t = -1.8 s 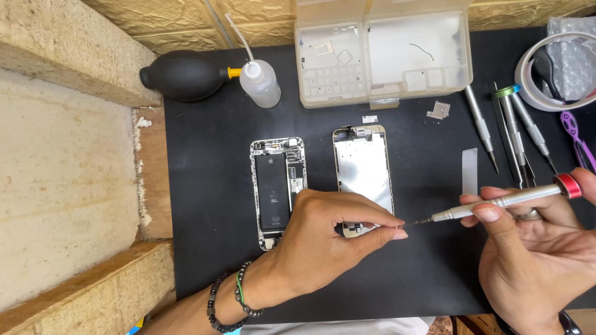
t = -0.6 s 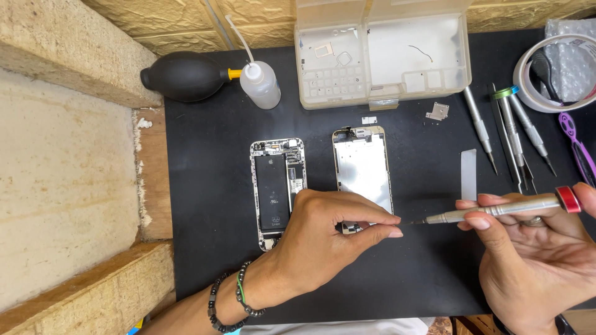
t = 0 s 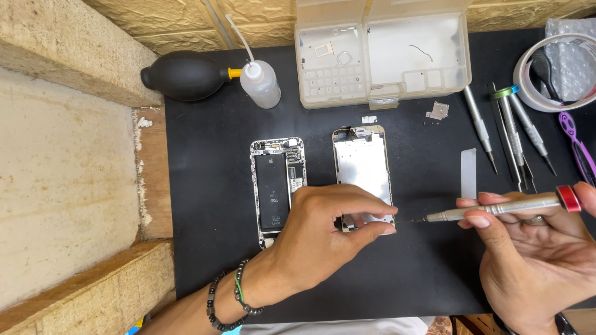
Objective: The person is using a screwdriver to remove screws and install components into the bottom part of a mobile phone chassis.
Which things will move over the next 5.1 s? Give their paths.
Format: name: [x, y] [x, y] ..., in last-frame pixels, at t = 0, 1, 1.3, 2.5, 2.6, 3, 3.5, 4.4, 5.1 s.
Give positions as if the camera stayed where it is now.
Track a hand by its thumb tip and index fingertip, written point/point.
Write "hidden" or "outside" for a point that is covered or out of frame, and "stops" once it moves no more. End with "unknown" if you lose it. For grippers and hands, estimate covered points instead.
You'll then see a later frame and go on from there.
silver screwdriver with red cap: [498, 208] [450, 234] [451, 236] [443, 241] [438, 244] [424, 242] [421, 242] [423, 245] [416, 250]
left hand: [396, 230]/[395, 212] [347, 228]/[340, 220] [346, 227]/[340, 220] [350, 228]/[341, 221] stops
right hand: [474, 206]/[569, 182] [432, 237]/[445, 224] [491, 232]/[437, 230] [482, 239]/[431, 233] [475, 243]/[429, 230] [401, 263]/[448, 232] [405, 251]/[457, 249] [398, 244]/[442, 254] [407, 262]/[413, 242]

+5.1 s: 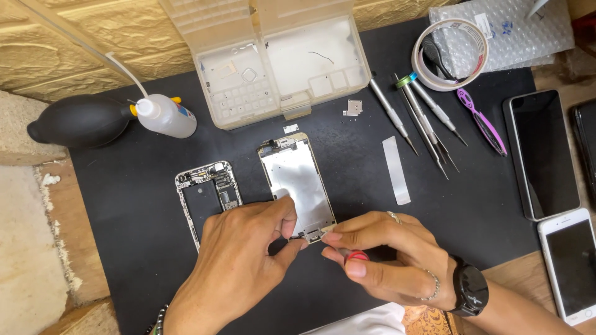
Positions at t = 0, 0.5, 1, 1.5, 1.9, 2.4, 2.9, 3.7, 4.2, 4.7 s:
silver screwdriver with red cap: [346, 252] [347, 240] [361, 224] [409, 170] [408, 172] [409, 173] [409, 173] [363, 155] [327, 131] [318, 132]
phone display assembly with metal back plate: [297, 187] [297, 187] [297, 187] [297, 187] [297, 187] [300, 190] [305, 195] [302, 203] [303, 195] [306, 196]
left hand: [297, 242]/[282, 236] [300, 243]/[280, 236] [302, 240]/[278, 231] [315, 233]/[292, 202] [264, 174]/[250, 140] [264, 164]/[253, 151] [264, 165]/[261, 158] [248, 202]/[233, 187] [267, 175]/[258, 150] [259, 165]/[256, 162]
right hand: [342, 265]/[341, 245] [342, 244]/[355, 240] [353, 234]/[390, 211] [401, 173]/[455, 141] [402, 172]/[453, 144] [399, 172]/[455, 150] [400, 173]/[457, 153] [360, 168]/[334, 141] [315, 146]/[314, 121] [309, 143]/[307, 131]

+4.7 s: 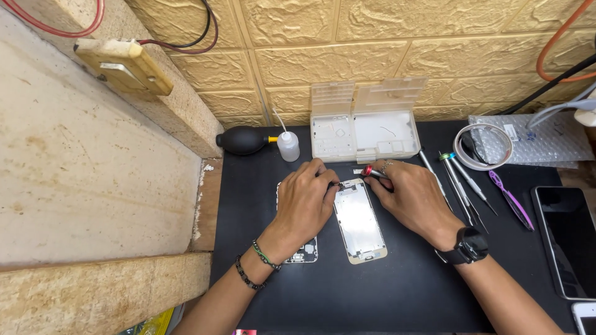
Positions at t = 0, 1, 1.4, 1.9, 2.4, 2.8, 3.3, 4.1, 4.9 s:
silver screwdriver with red cap: [378, 175] [366, 179] [370, 182] [366, 184] [366, 180] [370, 182] [399, 169] [418, 167] [415, 167]
phone display assembly with metal back plate: [359, 221] [359, 222] [363, 222] [362, 222] [361, 222] [362, 223] [361, 222] [366, 225] [254, 204]
small rectangular metal bracket: [358, 171] [358, 171] [358, 171] [358, 171] [357, 170] [360, 170] [375, 158] [390, 151] [387, 151]
left hand: [335, 185]/[334, 183] [341, 192]/[335, 185] [342, 191]/[338, 184] [342, 193]/[336, 185] [336, 189]/[335, 186] [335, 188]/[336, 188] [330, 188]/[332, 190] [355, 204]/[344, 180] [239, 176]/[242, 161]
right hand: [371, 181]/[370, 174] [363, 177]/[365, 171] [379, 177]/[373, 172] [372, 179]/[361, 164] [370, 175]/[366, 174] [368, 177]/[368, 172] [389, 166]/[383, 158] [405, 154]/[398, 152] [404, 154]/[395, 154]

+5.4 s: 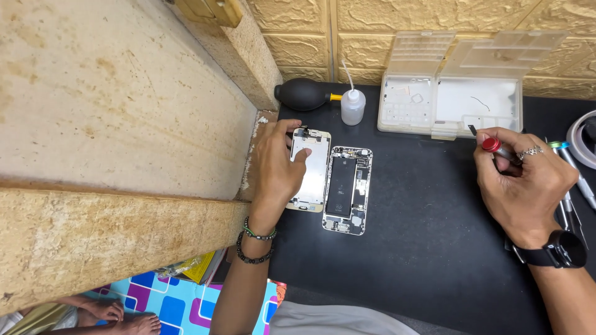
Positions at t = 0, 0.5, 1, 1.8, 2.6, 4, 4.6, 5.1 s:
silver screwdriver with red cap: [507, 154] [507, 154] [510, 154] outside [572, 150] [524, 193] [505, 217] [507, 218]
open phone chassis with battery: [347, 191] [347, 191] [347, 191] [363, 197] [433, 215] [427, 216] [424, 216] [423, 219]
small rectangular metal bracket: [473, 130] [473, 131] [475, 129] hidden [537, 114] [474, 189] [468, 215] [470, 214]
left hand: [307, 152]/[298, 124] [312, 160]/[296, 129] [322, 168]/[309, 119] [372, 249]/[371, 140] [420, 255]/[453, 162] [427, 245]/[460, 180] [440, 235]/[444, 208] [443, 239]/[448, 209]
right hand: [498, 137]/[483, 135] [494, 136]/[483, 135] [497, 134]/[488, 134] [576, 109]/[565, 113] [556, 119]/[547, 120] [489, 195]/[475, 191] [483, 221]/[473, 213] [487, 222]/[478, 213]

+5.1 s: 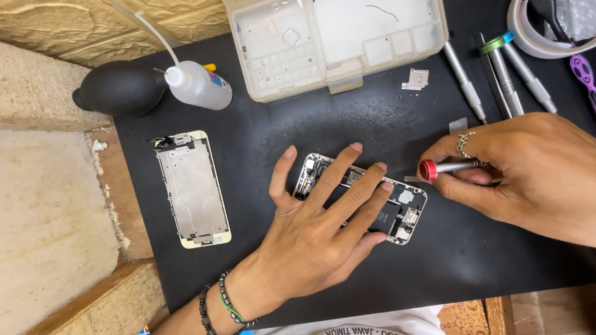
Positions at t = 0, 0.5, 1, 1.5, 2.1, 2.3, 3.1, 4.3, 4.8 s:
silver screwdriver with red cap: [458, 167] [458, 166] [461, 162] [470, 161] [470, 159] [467, 160] [444, 162] stops
open phone chassis with battery: [360, 198] [362, 199] [353, 211] [346, 216] [338, 216] [333, 204] [337, 186] stops
left hand: [387, 230]/[383, 191] [396, 241]/[384, 184] [354, 259]/[385, 205] [360, 284]/[380, 232] [352, 280]/[321, 150] [341, 269]/[325, 148] [330, 252]/[343, 216] [346, 249]/[344, 205] [352, 252]/[339, 211]
right hand: [435, 179]/[423, 167] [434, 178]/[423, 168] [434, 176]/[424, 167] [437, 175]/[427, 172] [435, 174]/[426, 172] [433, 171]/[430, 173] [429, 180]/[427, 179] [430, 181]/[454, 188] [428, 181]/[453, 188]

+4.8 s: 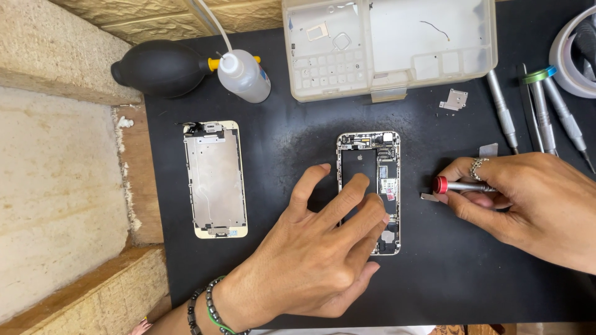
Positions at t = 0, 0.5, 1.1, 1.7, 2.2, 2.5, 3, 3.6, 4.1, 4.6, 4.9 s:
left hand: [375, 263]/[368, 220] [380, 263]/[369, 226] [382, 265]/[376, 219] [390, 267]/[369, 234] [395, 256]/[369, 233] [394, 257]/[369, 230] [400, 256]/[366, 240] [397, 255]/[364, 237] [387, 247]/[377, 227] [385, 248]/[359, 240] [386, 248]/[358, 241]
right hand: [449, 201]/[472, 211] [450, 202]/[447, 205] [450, 201]/[473, 209] [450, 200]/[459, 207] [452, 201]/[443, 200] [451, 202]/[451, 203] [453, 200]/[444, 200] [452, 200]/[454, 205] [451, 201]/[454, 205] [452, 200]/[454, 207] [451, 200]/[449, 204]

